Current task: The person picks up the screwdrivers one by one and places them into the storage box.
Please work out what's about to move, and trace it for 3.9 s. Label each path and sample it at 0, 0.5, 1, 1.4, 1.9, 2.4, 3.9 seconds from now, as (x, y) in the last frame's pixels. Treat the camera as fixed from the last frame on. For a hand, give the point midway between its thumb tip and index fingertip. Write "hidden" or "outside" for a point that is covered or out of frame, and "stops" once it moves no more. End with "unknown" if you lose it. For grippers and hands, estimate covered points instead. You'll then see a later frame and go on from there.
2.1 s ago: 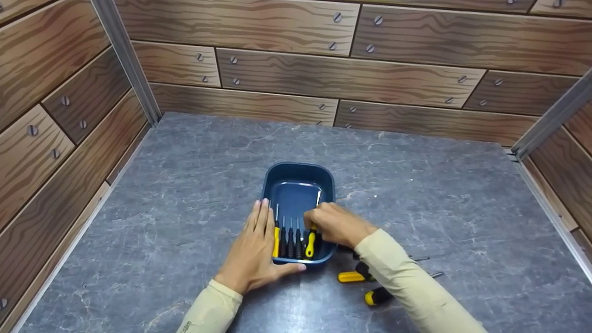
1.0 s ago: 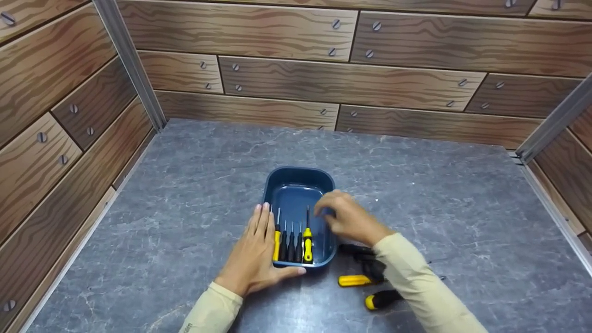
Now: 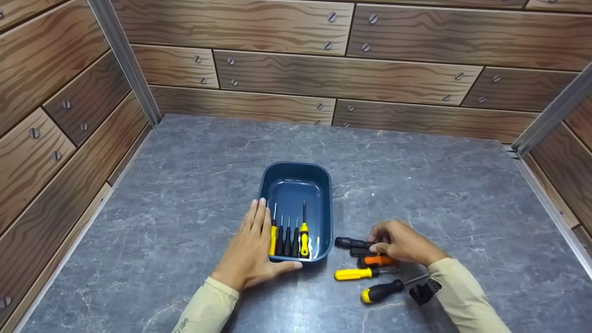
all-black screwdriver with thick handle: (361, 244) (367, 236) (343, 206) (321, 221) (299, 222) (285, 223) (311, 234)
right hand: (376, 248) (380, 239) (356, 208) (336, 219) (328, 222) (299, 225) (324, 233)

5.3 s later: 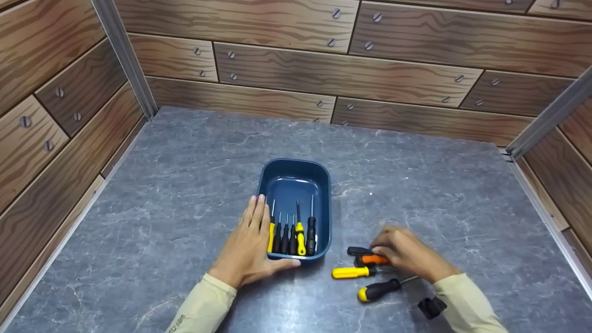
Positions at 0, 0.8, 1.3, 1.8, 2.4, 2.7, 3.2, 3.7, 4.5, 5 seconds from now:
small black screwdriver with yellow accents: (369, 252) (365, 228) (307, 208) (274, 225) stops
orange and black screwdriver: (379, 259) (379, 259) (379, 259) (379, 259) (379, 259) (379, 259) (380, 258) (374, 224) (293, 220) (286, 225)
right hand: (378, 250) (371, 233) (320, 208) (288, 229) (303, 215) (351, 218) (386, 259) (380, 227) (308, 218) (299, 225)

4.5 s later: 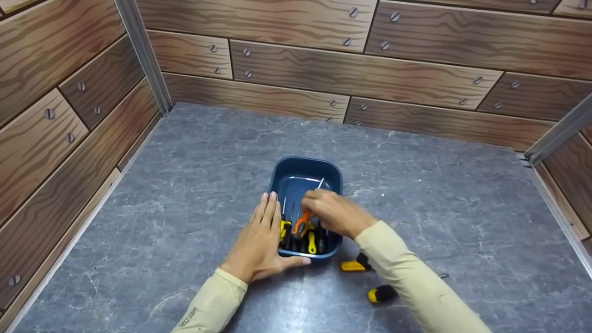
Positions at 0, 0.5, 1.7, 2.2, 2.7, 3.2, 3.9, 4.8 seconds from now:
yellow-handled screwdriver with black collar: (359, 266) (359, 266) (372, 263) (374, 263) (361, 203) (313, 221) (306, 227) (306, 227)
large black screwdriver with yellow end cap: (391, 291) (391, 291) (391, 291) (391, 291) (391, 291) (391, 291) (391, 291) (414, 267)
right hand: (319, 217) (309, 223) (380, 250) (380, 262) (368, 208) (326, 215) (342, 213) (399, 275)

